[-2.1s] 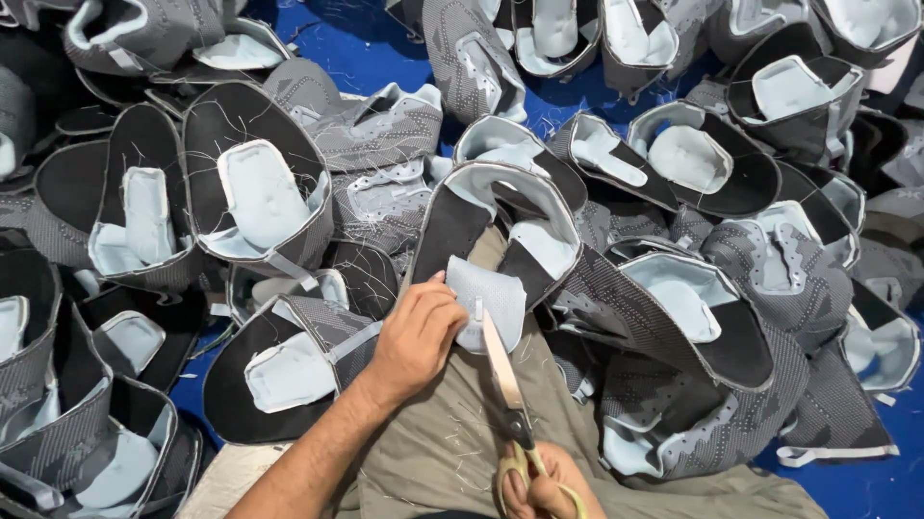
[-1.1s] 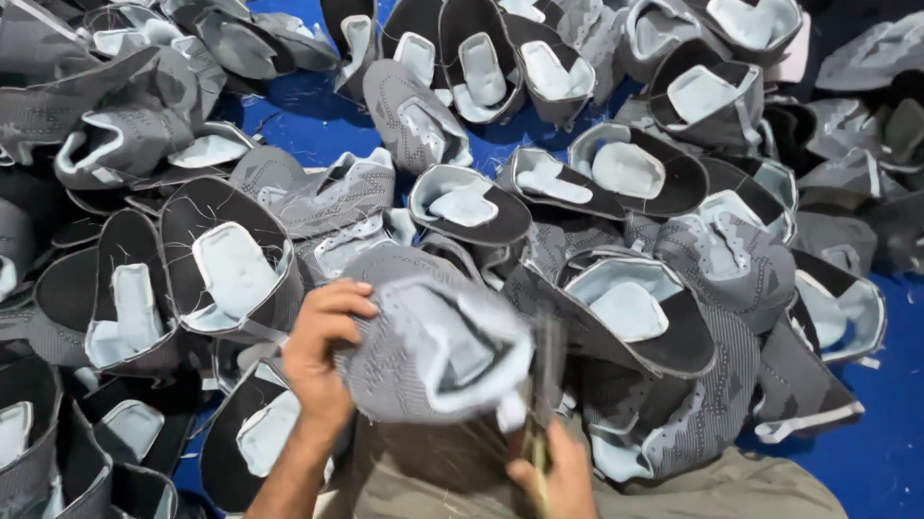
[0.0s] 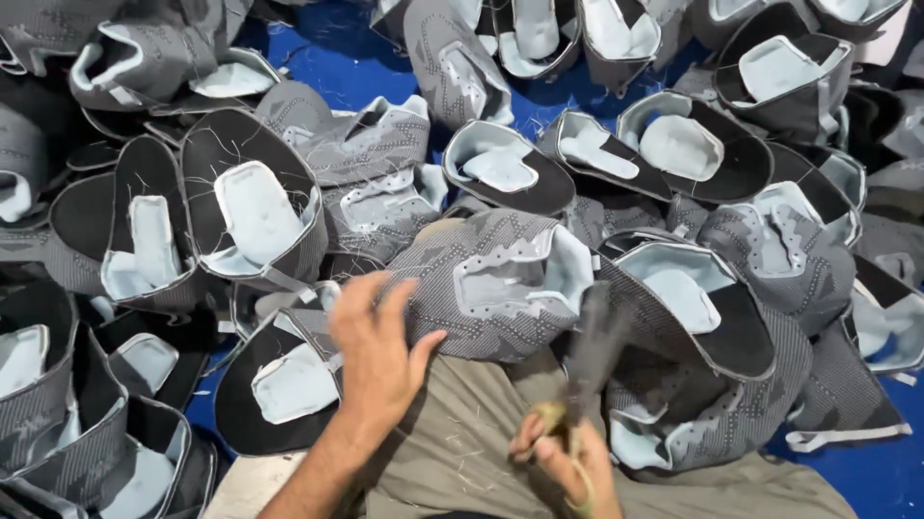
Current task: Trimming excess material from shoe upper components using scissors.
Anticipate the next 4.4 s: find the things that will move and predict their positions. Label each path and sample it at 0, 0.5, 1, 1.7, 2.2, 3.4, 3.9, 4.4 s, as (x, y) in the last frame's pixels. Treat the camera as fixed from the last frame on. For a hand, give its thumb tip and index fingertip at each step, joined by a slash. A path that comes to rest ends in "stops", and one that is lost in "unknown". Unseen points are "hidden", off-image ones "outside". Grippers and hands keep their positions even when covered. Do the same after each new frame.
scissors with yellow handles: (575, 396) (508, 402) (512, 396) (502, 379) (537, 339) (528, 399) (539, 403) (569, 410)
left hand: (442, 331)/(407, 280) (444, 292)/(439, 288) (456, 306)/(444, 295) (445, 272)/(441, 269) (392, 260)/(394, 261) (457, 305)/(434, 269) (410, 339)/(439, 310) (460, 269)/(415, 222)
right hand: (552, 438)/(549, 424) (548, 437)/(514, 464) (552, 424)/(519, 452) (546, 403)/(496, 427) (573, 389)/(520, 409) (518, 442)/(520, 461) (523, 430)/(523, 443) (551, 463)/(538, 448)

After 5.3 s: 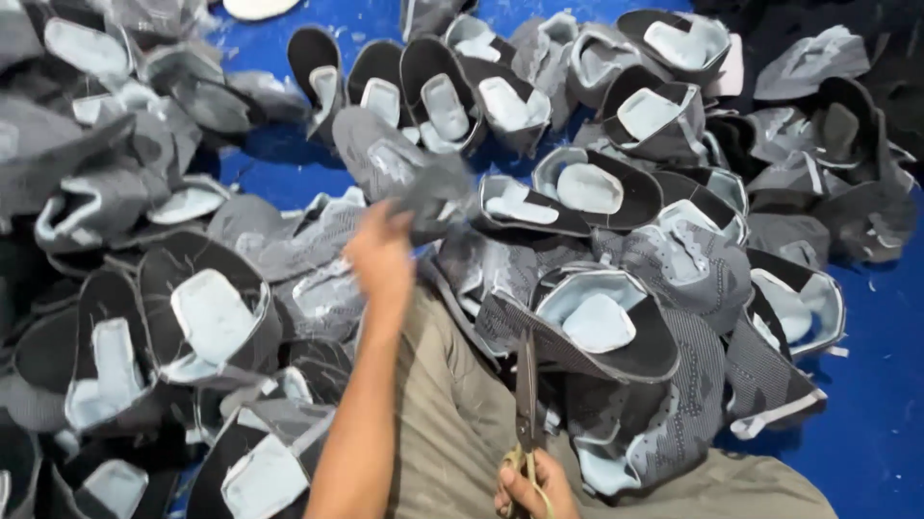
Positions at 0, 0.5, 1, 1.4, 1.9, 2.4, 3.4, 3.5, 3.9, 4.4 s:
scissors with yellow handles: (527, 430) (532, 439) (467, 459) (452, 446) (452, 449) (433, 436) (446, 454) (453, 453) (449, 450) (457, 404)
grey knit shoe upper: (430, 202) (403, 350) (411, 338) (410, 339) (408, 337) (412, 336) (412, 341) (406, 343) (410, 344) (395, 361)
left hand: (399, 221)/(392, 204) (350, 398)/(293, 381) (393, 380)/(378, 360) (362, 361)/(357, 366) (337, 360)/(333, 356) (347, 357)/(344, 354) (322, 349)/(320, 340) (350, 360)/(356, 336) (394, 340)/(394, 334) (345, 373)/(327, 355)
right hand: (506, 465)/(506, 466) (496, 465)/(501, 473) (495, 507)/outside (490, 464)/(460, 490) (496, 477)/(469, 501) (479, 451)/(447, 488) (488, 495)/(470, 516) (477, 486)/(473, 513) (470, 489)/(472, 515) (482, 442)/(467, 469)

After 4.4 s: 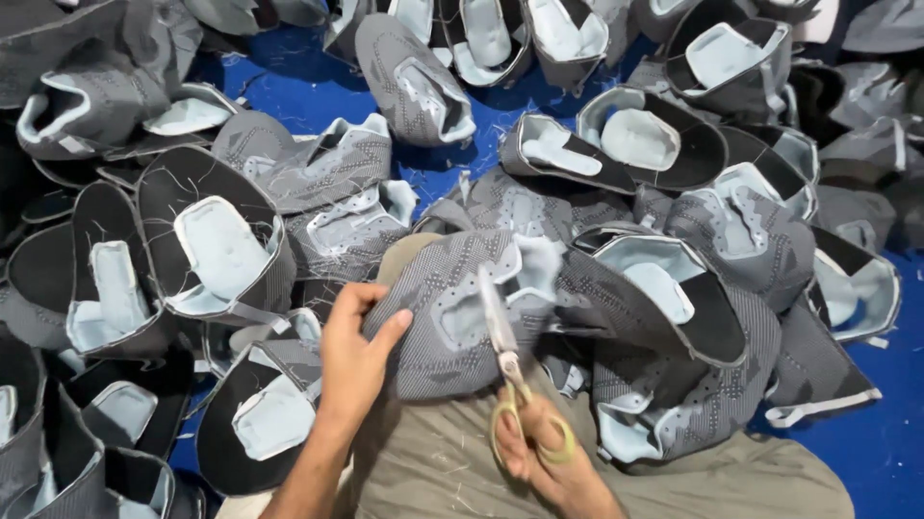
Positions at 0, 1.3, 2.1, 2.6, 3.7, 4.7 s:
scissors with yellow handles: (510, 366) (495, 391) (496, 404) (502, 409) (525, 360) (512, 399)
grey knit shoe upper: (459, 313) (467, 267) (464, 270) (464, 272) stops
left hand: (405, 316)/(388, 296) (436, 280)/(429, 282) (467, 283)/(460, 252) (487, 274)/(480, 253) (476, 252)/(473, 250) (491, 259)/(481, 254)
right hand: (533, 407)/(510, 430) (542, 415)/(507, 454) (535, 442)/(502, 458) (536, 441)/(514, 467) (566, 384)/(528, 419) (541, 436)/(517, 461)

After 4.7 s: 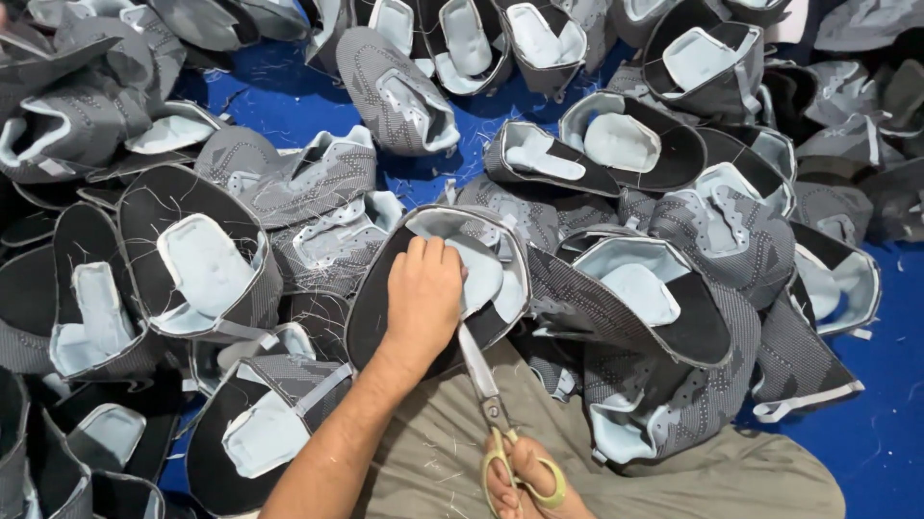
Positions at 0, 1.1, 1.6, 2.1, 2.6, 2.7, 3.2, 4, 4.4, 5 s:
scissors with yellow handles: (494, 412) (509, 367) (499, 354) (496, 381) (487, 407) (479, 408) (478, 406) (477, 425) (490, 446) (461, 443)
grey knit shoe upper: (440, 291) (436, 288) (438, 289) (442, 291) (448, 294) (441, 293) (441, 293) (439, 276) (430, 268) (421, 275)
left hand: (463, 272)/(453, 267) (457, 276)/(451, 274) (458, 272)/(447, 269) (418, 254)/(412, 251) (462, 285)/(458, 270) (378, 245)/(382, 243) (379, 234)/(384, 230) (389, 370)/(400, 355) (393, 362)/(377, 349) (374, 352)/(365, 348)
right hand: (524, 448)/(502, 474) (532, 388)/(510, 424) (522, 379)/(505, 410) (530, 414)/(504, 440) (506, 442)/(490, 464) (500, 444)/(489, 468) (493, 440)/(480, 458) (476, 466)/(484, 471) (536, 486)/(498, 499) (500, 472)/(490, 500)

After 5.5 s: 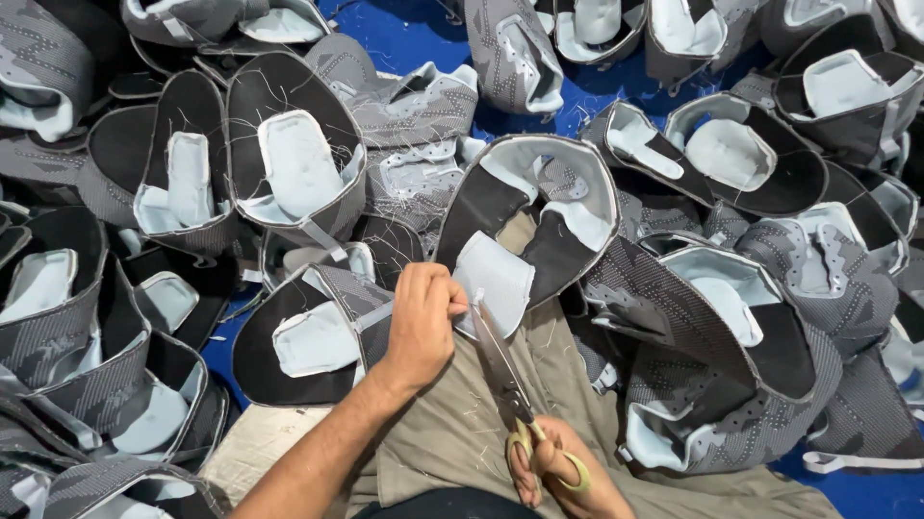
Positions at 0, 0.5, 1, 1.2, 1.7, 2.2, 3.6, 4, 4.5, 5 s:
scissors with yellow handles: (517, 405) (530, 409) (517, 397) (523, 405) (518, 393) (509, 403) (621, 396) (582, 401) (588, 385) (580, 388)
grey knit shoe upper: (523, 231) (524, 233) (523, 232) (524, 231) (524, 233) (525, 233) (552, 276) (559, 274) stops
left hand: (458, 303)/(458, 295) (459, 298)/(452, 294) (472, 299)/(459, 298) (467, 299)/(454, 295) (464, 301)/(454, 300) (460, 306)/(451, 302) (506, 365)/(519, 331) (544, 266)/(514, 202) (521, 275)/(523, 254) (537, 269)/(539, 206)
right hand: (557, 446)/(529, 467) (551, 463)/(529, 466) (522, 438)/(516, 455) (557, 444)/(530, 457) (555, 425)/(529, 452) (537, 444)/(522, 457) (608, 426)/(585, 432) (591, 454)/(558, 439) (601, 426)/(564, 424) (599, 427)/(563, 440)

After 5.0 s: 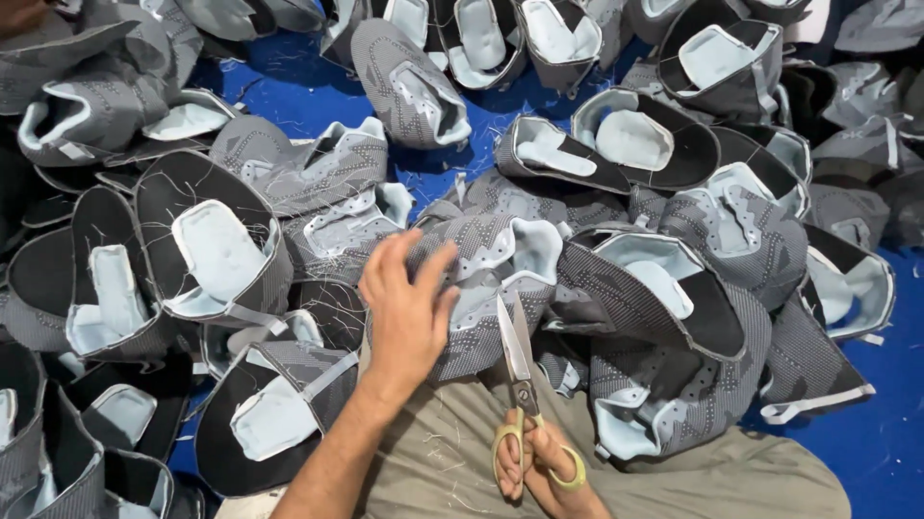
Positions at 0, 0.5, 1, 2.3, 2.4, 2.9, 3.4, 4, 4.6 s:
scissors with yellow handles: (524, 396) (539, 401) (526, 401) (519, 394) (508, 397) (492, 403) (538, 390) (538, 404) (540, 396)
grey knit shoe upper: (474, 293) (436, 246) (444, 275) (452, 266) (448, 270) (447, 269) (459, 253) hidden hidden
grey knit shoe upper: (559, 154) (559, 154) (559, 154) (559, 154) (559, 154) (559, 154) (559, 154) (559, 154) (499, 110)
left hand: (454, 293)/(436, 236) (432, 298)/(388, 261) (448, 304)/(427, 260) (397, 305)/(406, 288) (384, 330)/(398, 311) (419, 346)/(405, 293) (440, 259)/(384, 217) (538, 160)/(537, 120) (494, 140)/(478, 133)
right hand: (546, 431)/(520, 451) (547, 445)/(519, 445) (525, 447)/(512, 453) (513, 434)/(508, 447) (503, 438)/(502, 449) (480, 430)/(517, 424) (514, 424)/(522, 433) (519, 429)/(527, 429) (518, 420)/(528, 420)

